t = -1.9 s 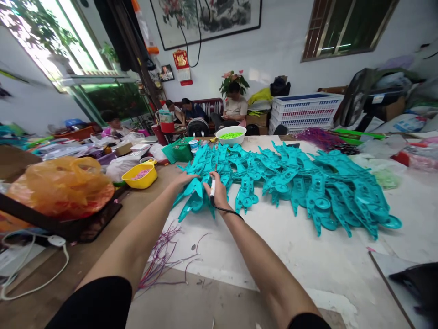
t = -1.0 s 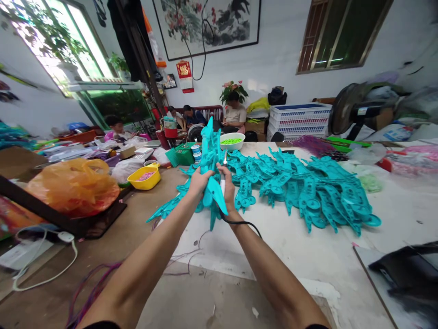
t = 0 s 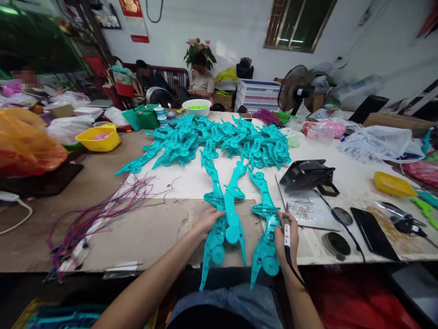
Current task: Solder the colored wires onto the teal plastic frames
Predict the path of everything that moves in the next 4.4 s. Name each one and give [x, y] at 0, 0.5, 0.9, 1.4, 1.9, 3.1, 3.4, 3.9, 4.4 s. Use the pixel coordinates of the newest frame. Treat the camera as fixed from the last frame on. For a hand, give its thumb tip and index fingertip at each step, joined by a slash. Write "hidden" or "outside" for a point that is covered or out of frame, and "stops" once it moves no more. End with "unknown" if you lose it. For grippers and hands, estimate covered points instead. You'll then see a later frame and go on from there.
white and black soldering iron: [287, 233] [270, 251] [248, 234] [258, 232] [256, 232] [256, 214] [254, 217] [274, 229] [278, 224]
teal plastic frame: [216, 203] [216, 203] [228, 202] [233, 203] [233, 203] [202, 205] [199, 205] [198, 202] [201, 199]
teal plastic frame: [233, 195] [250, 198] [243, 203] [251, 201] [251, 201] [248, 198] [250, 197] [241, 195] [241, 195]
teal plastic frame: [267, 211] [272, 209] [272, 209] [272, 209] [272, 209] [272, 209] [272, 209] [269, 208] [274, 201]
teal plastic frame: hidden hidden hidden [226, 140] [235, 125] [230, 201] [224, 202] [225, 196] [225, 196]
left hand: [229, 212]/[226, 214] [229, 213]/[223, 220] [233, 212]/[226, 216] [232, 146]/[226, 142] [227, 133]/[227, 140] [222, 246]/[221, 233] [222, 247]/[220, 239] [201, 230]/[200, 216] [200, 228]/[208, 216]
right hand: [277, 224]/[283, 212] [259, 232]/[264, 219] [242, 223]/[242, 212] [252, 220]/[251, 208] [252, 221]/[251, 208] [254, 211]/[253, 199] [252, 212]/[251, 200] [270, 220]/[269, 208] [275, 218]/[276, 204]

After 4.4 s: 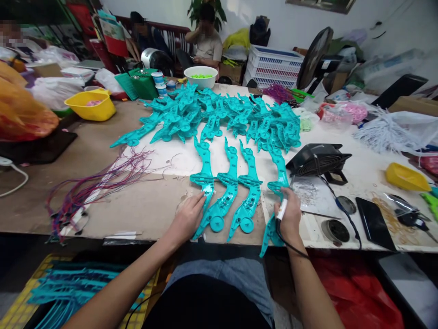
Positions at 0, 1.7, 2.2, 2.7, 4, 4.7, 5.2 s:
white and black soldering iron: [282, 209] hidden hidden [272, 190] [254, 180] [221, 181] [242, 200]
teal plastic frame: [203, 179] [201, 169] stops
teal plastic frame: [281, 186] [255, 172] [263, 176] [270, 179] stops
thin red and blue wire: hidden [40, 161] [19, 107] [75, 110] [184, 185] [197, 171] [196, 167]
left hand: [201, 207]/[209, 196] [35, 154]/[32, 154] outside [72, 54]/[70, 54] [149, 198]/[147, 201] [198, 180]/[196, 184] [202, 185]/[202, 187]

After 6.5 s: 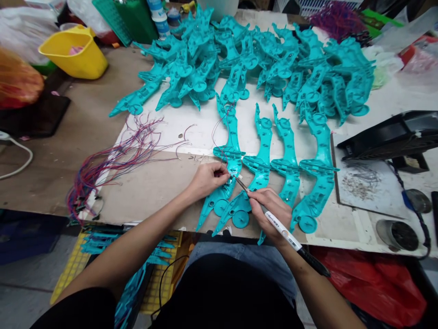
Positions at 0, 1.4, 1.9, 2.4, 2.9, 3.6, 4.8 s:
white and black soldering iron: [279, 227] [250, 197] [275, 224] [274, 239] [271, 242] [270, 244] [289, 234]
thin red and blue wire: [226, 151] [225, 160] [218, 153] stops
left hand: [228, 176]/[228, 178] [228, 179]/[231, 173] [221, 181]/[219, 183] [222, 182]/[221, 184] stops
right hand: [252, 199]/[245, 196] [236, 178]/[228, 169] [245, 199]/[242, 190] [245, 210]/[238, 206] [243, 212]/[235, 208] [242, 214]/[235, 211] [262, 206]/[259, 194]

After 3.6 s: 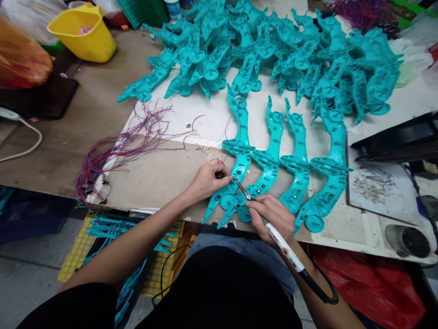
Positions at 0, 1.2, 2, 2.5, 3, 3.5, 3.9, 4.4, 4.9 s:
white and black soldering iron: [279, 240] [301, 232] [302, 244] [286, 238] [305, 223] [292, 205] [302, 203] [277, 186] [277, 183]
teal plastic frame: [239, 149] [239, 149] [239, 149] [239, 149] [239, 149] [239, 150] [223, 151] [224, 156] [224, 156]
thin red and blue wire: [226, 151] [226, 149] [229, 152] [227, 153] [228, 152] [227, 152] [214, 159] [197, 168] [197, 168]
left hand: [229, 177]/[229, 179] [229, 177]/[229, 180] [230, 176]/[226, 179] [229, 176]/[226, 179] [229, 176]/[226, 179] [221, 181]/[227, 174] [202, 187]/[204, 176] [87, 138]/[84, 150] [76, 132]/[62, 139]
right hand: [251, 209]/[245, 205] [273, 202]/[270, 190] [265, 207]/[261, 203] [255, 206]/[250, 205] [277, 195]/[276, 183] [276, 186]/[280, 170] [280, 183]/[285, 164] [262, 181]/[265, 155] [261, 180]/[266, 154]

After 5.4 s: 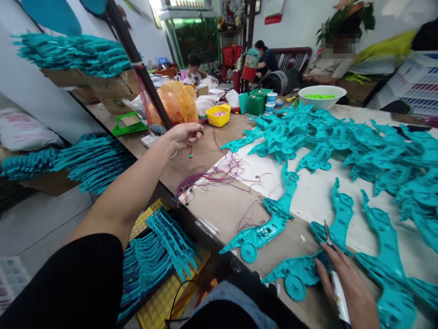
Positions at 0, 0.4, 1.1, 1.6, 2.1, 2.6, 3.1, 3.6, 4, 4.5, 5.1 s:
white and black soldering iron: [338, 288] [339, 292] outside hidden [349, 245] hidden outside hidden outside outside outside
thin red and blue wire: [209, 137] [212, 116] [382, 233] [381, 297] [314, 245] [325, 262] [321, 258] [317, 250] [313, 248] stops
left hand: [203, 128]/[201, 130] [217, 93]/[215, 96] [405, 231]/[372, 202] [346, 261]/[338, 262] [320, 288]/[309, 286] [333, 314]/[316, 306] [332, 311]/[312, 294] [333, 299]/[316, 290] [319, 296]/[308, 292] stops
right hand: [314, 263]/[323, 240] [318, 264]/[321, 244] [390, 279]/[437, 240] outside [344, 230]/[327, 220] outside outside outside outside outside outside

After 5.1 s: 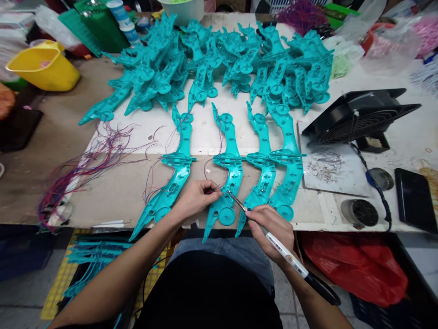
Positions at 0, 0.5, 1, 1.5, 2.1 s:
white and black soldering iron: [282, 249] [270, 220] [242, 197] [291, 238] [288, 240]
left hand: [223, 193]/[220, 196] [224, 193]/[219, 196] [225, 187]/[221, 188] [229, 185]/[229, 188] [227, 185]/[228, 188]
right hand: [252, 221]/[244, 217] [245, 197]/[241, 186] [224, 181]/[218, 170] [260, 205]/[255, 199] [256, 209]/[250, 204]

